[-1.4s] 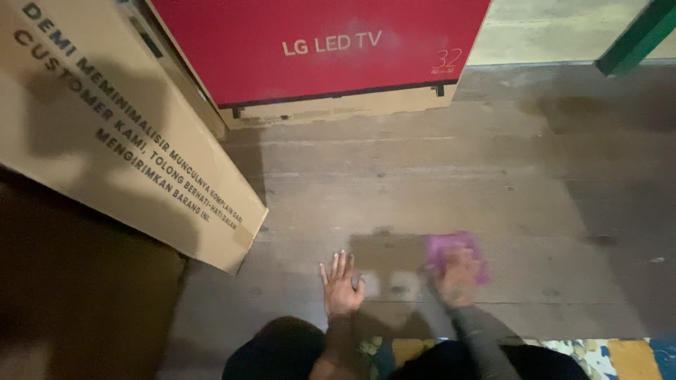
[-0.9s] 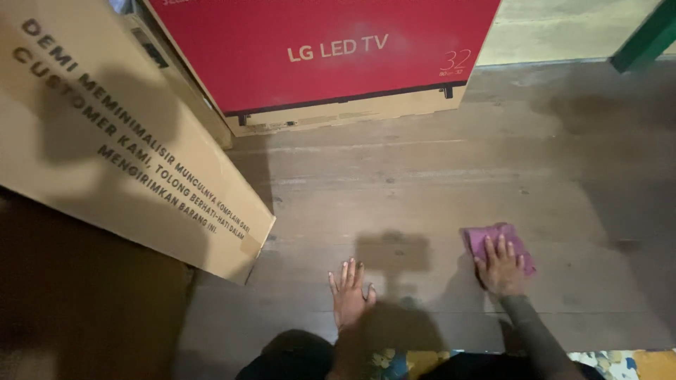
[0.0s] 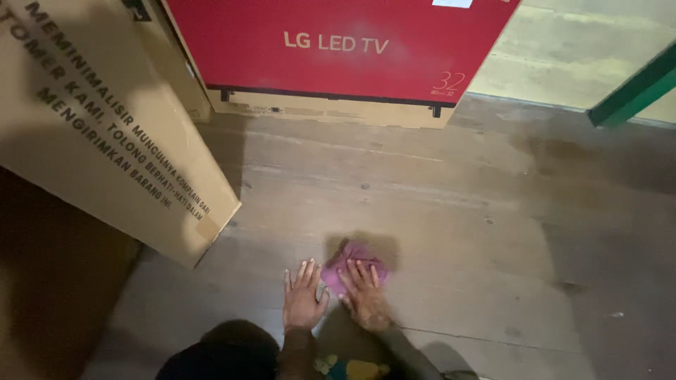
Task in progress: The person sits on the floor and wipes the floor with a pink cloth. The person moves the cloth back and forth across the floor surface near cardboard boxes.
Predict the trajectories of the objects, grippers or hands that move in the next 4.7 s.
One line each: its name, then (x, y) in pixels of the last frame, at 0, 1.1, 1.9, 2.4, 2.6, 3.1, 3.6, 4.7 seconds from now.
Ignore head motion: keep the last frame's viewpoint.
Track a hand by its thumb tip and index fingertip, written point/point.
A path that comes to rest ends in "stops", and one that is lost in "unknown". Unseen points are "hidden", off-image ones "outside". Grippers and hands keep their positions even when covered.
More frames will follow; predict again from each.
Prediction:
pink cloth: (354, 268) (354, 266) (425, 252) (393, 249) (419, 254) (431, 251) (427, 247) (407, 247)
right hand: (347, 290)/(348, 268) (347, 287)/(353, 262) (406, 261)/(417, 245) (397, 263)/(390, 248) (400, 270)/(412, 250) (408, 261)/(423, 244) (407, 261)/(423, 244) (389, 262)/(395, 254)

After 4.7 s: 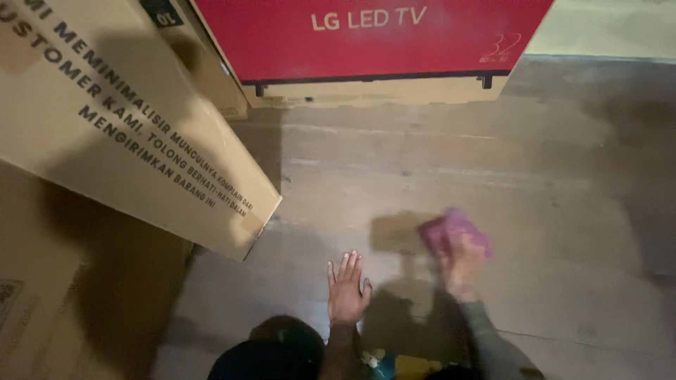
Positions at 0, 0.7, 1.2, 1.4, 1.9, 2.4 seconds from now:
pink cloth: (455, 234) (486, 239) (474, 238) (443, 251) (489, 242) (480, 235)
right hand: (435, 252)/(442, 242) (460, 252)/(477, 234) (455, 252)/(464, 232) (446, 275)/(439, 254) (467, 256)/(481, 239) (460, 248)/(470, 233)

